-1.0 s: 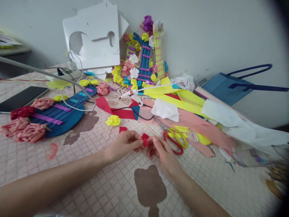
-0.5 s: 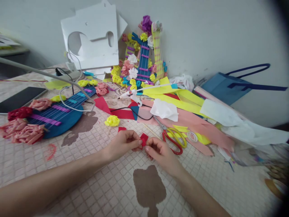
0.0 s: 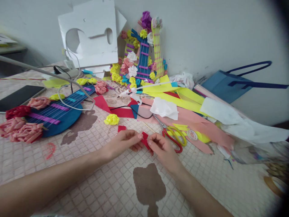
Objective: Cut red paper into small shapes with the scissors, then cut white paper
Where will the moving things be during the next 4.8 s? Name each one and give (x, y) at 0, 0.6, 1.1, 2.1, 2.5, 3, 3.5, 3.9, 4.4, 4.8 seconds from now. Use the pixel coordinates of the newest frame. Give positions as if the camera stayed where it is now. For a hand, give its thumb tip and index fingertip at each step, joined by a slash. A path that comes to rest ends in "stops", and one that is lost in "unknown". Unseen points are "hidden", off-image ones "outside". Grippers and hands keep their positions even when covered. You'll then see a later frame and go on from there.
left hand: (144, 136)/(142, 143) (144, 142)/(140, 147) (143, 138)/(138, 143) (141, 139)/(140, 137) (137, 140)/(140, 140) (143, 144)/(141, 144) (143, 144)/(139, 140) (144, 146)/(139, 138) (144, 140)/(139, 144) (143, 140)/(139, 144)
right hand: (147, 140)/(149, 145) (144, 144)/(147, 149) (141, 140)/(144, 144) (144, 135)/(146, 143) (143, 139)/(145, 143) (143, 139)/(145, 142) (142, 140)/(144, 143) (140, 141)/(144, 145) (143, 139)/(144, 144) (144, 137)/(145, 145)

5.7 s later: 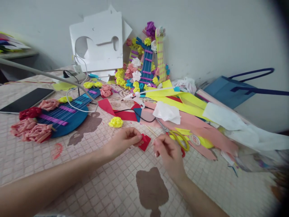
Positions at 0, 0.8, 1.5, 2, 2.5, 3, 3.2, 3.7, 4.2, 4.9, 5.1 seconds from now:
small red paper piece: (143, 139) (145, 146) (143, 145) (146, 144) (146, 148) (146, 147) (145, 146) (145, 148) (144, 149) (144, 149) (142, 143)
left hand: (144, 137)/(140, 141) (147, 146)/(143, 147) (147, 149)/(141, 149) (145, 140)/(143, 148) (147, 145)/(142, 149) (150, 154)/(146, 155) (150, 156)/(145, 157) (147, 143)/(142, 148) (147, 142)/(142, 148) (148, 145)/(142, 149) (146, 143)/(141, 147)
right hand: (152, 144)/(150, 152) (146, 145)/(148, 148) (146, 145)/(148, 148) (148, 144)/(150, 149) (147, 143)/(149, 149) (148, 143)/(150, 148) (148, 143)/(150, 148) (148, 143)/(149, 150) (147, 146)/(149, 151) (147, 144)/(149, 149) (162, 137)/(164, 140)

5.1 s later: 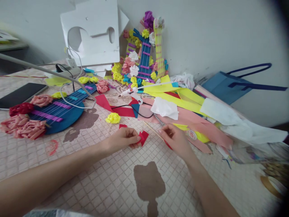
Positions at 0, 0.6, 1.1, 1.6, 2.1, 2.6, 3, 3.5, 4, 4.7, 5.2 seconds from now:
red and yellow handled scissors: (163, 125) (168, 130) (166, 128) (153, 134) (153, 133) (152, 142) (150, 143) stops
small red paper piece: (140, 138) (140, 139) (140, 139) (142, 142) (142, 144) (136, 126) (133, 123) stops
left hand: (144, 139)/(139, 143) (144, 138)/(137, 141) (143, 139)/(138, 141) (146, 144)/(140, 146) (146, 143)/(140, 146) (138, 126)/(133, 129) (136, 122)/(131, 125) stops
right hand: (159, 132)/(162, 135) (169, 136)/(175, 135) (162, 140)/(164, 132) (141, 145)/(147, 140) (142, 143)/(148, 140) (147, 149)/(148, 150) (145, 153)/(148, 153) (145, 151)/(149, 154) (144, 153)/(151, 154) (145, 153)/(152, 153) (145, 150)/(153, 153)

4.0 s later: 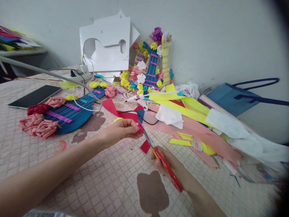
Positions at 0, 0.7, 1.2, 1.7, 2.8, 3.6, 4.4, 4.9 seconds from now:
red and yellow handled scissors: (156, 151) (156, 151) (155, 151) (156, 151) (173, 138) stops
small red paper piece: (140, 128) (139, 128) (139, 128) (139, 129) (146, 147) (148, 149) (146, 148) (146, 147)
left hand: (142, 129)/(137, 131) (140, 128)/(137, 131) (141, 128)/(137, 130) (141, 130)/(137, 131) (149, 146)/(144, 148) (150, 155)/(147, 147) (139, 152)/(148, 149) (145, 148)/(146, 147)
right hand: (150, 160)/(156, 162) (150, 161)/(157, 162) (150, 158)/(158, 161) (152, 159)/(156, 164) (163, 141)/(161, 140) (148, 146)/(151, 153) (149, 147)/(150, 152) (152, 142)/(151, 151)

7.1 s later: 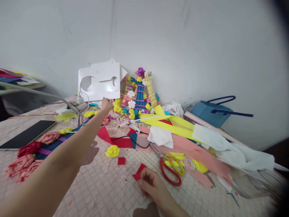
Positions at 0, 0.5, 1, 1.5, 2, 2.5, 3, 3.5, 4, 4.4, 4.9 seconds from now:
small red paper piece: (137, 176) (140, 164) (138, 167) (138, 167) (139, 168) (137, 168) (140, 167) (138, 175) (138, 173) (139, 171) (133, 159)
right hand: (137, 180)/(141, 183) (140, 168)/(145, 171) (138, 170)/(141, 173) (138, 170)/(141, 174) (139, 168)/(142, 173) (139, 168)/(142, 174) (141, 166)/(143, 171) (138, 172)/(140, 176) (139, 172)/(140, 177) (141, 168)/(142, 176) (169, 167)/(174, 164)

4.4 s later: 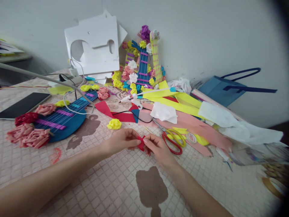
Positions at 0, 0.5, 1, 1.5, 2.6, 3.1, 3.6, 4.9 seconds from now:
red and yellow handled scissors: (168, 133) (167, 132) (173, 133) (157, 132) (158, 133) (147, 144) (145, 146) (146, 147)
small red paper piece: (141, 142) (135, 131) (137, 135) (141, 145) (142, 143) (132, 122) stops
left hand: (142, 142)/(139, 140) (138, 131)/(133, 134) (140, 134)/(135, 136) (143, 140)/(139, 145) (145, 145)/(141, 148) (133, 121)/(129, 124) stops
right hand: (143, 138)/(144, 146) (170, 140)/(176, 137) (174, 139)/(175, 136) (144, 141)/(149, 139) (145, 140)/(148, 140) (139, 149)/(145, 154) (139, 153)/(144, 154) (140, 152)/(145, 155)

